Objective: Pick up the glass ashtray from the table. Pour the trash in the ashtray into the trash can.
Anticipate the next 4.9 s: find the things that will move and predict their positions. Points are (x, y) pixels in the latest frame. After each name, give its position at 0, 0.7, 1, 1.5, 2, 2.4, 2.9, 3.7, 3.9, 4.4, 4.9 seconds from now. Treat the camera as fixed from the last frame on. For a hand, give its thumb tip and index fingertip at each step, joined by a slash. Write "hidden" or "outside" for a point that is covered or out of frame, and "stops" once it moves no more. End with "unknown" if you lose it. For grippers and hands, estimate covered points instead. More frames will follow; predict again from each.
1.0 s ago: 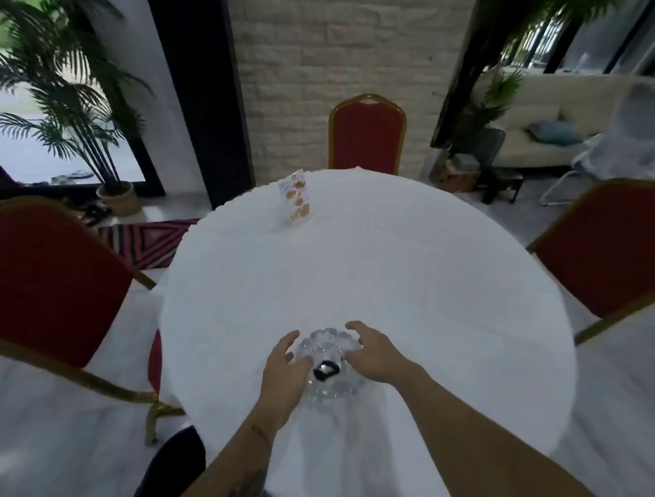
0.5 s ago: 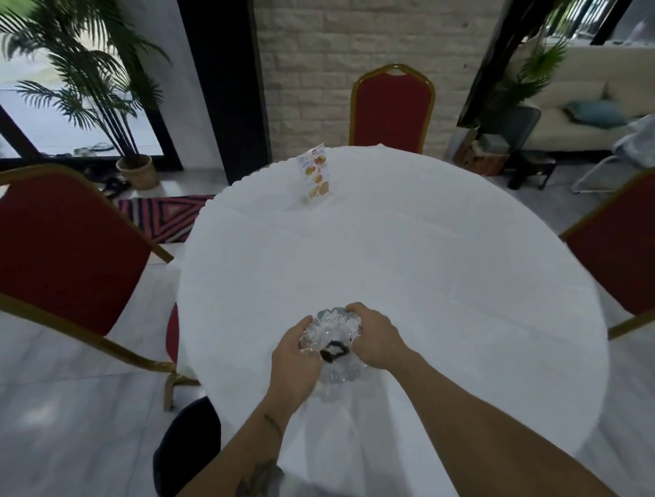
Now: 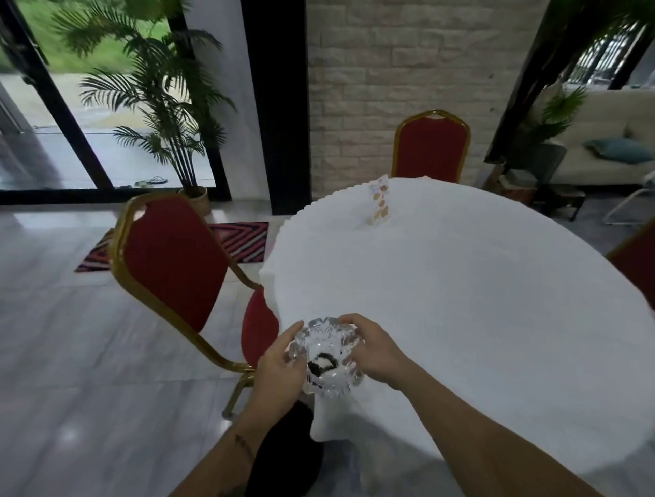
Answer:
clear glass ashtray: (325, 356) (221, 418) (235, 420) (258, 424) (264, 431) (267, 436) (267, 440) (263, 434) stops
dark scrap of trash: (322, 364) (218, 425) (234, 426) (257, 425) hidden hidden hidden hidden hidden hidden hidden
left hand: (305, 355)/(309, 322) (209, 406)/(213, 380) (227, 408)/(232, 388) (244, 421)/(252, 398) (251, 427)/(259, 411) (258, 444)/(264, 428) (257, 449)/(262, 430) (248, 440)/(259, 423) stops
right hand: (360, 353)/(335, 326) (251, 401)/(241, 368) (263, 410)/(251, 382) (276, 419)/(269, 402) (282, 430)/(267, 415) (280, 441)/(273, 427) (283, 444)/(277, 427) (284, 439)/(273, 420) (282, 440)/(273, 420) (280, 440)/(271, 423) (283, 436)/(271, 418)

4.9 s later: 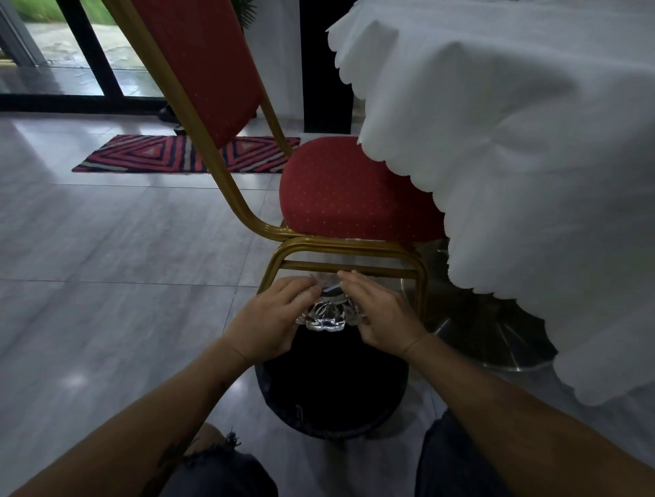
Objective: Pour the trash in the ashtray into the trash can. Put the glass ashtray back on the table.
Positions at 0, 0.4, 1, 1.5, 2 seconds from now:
clear glass ashtray: (327, 305) (326, 316) (293, 268) outside outside
left hand: (299, 317)/(318, 287) (301, 304)/(306, 281) (256, 251)/(266, 235) outside outside
right hand: (356, 318)/(337, 284) (353, 308)/(341, 281) (328, 258)/(307, 220) outside outside

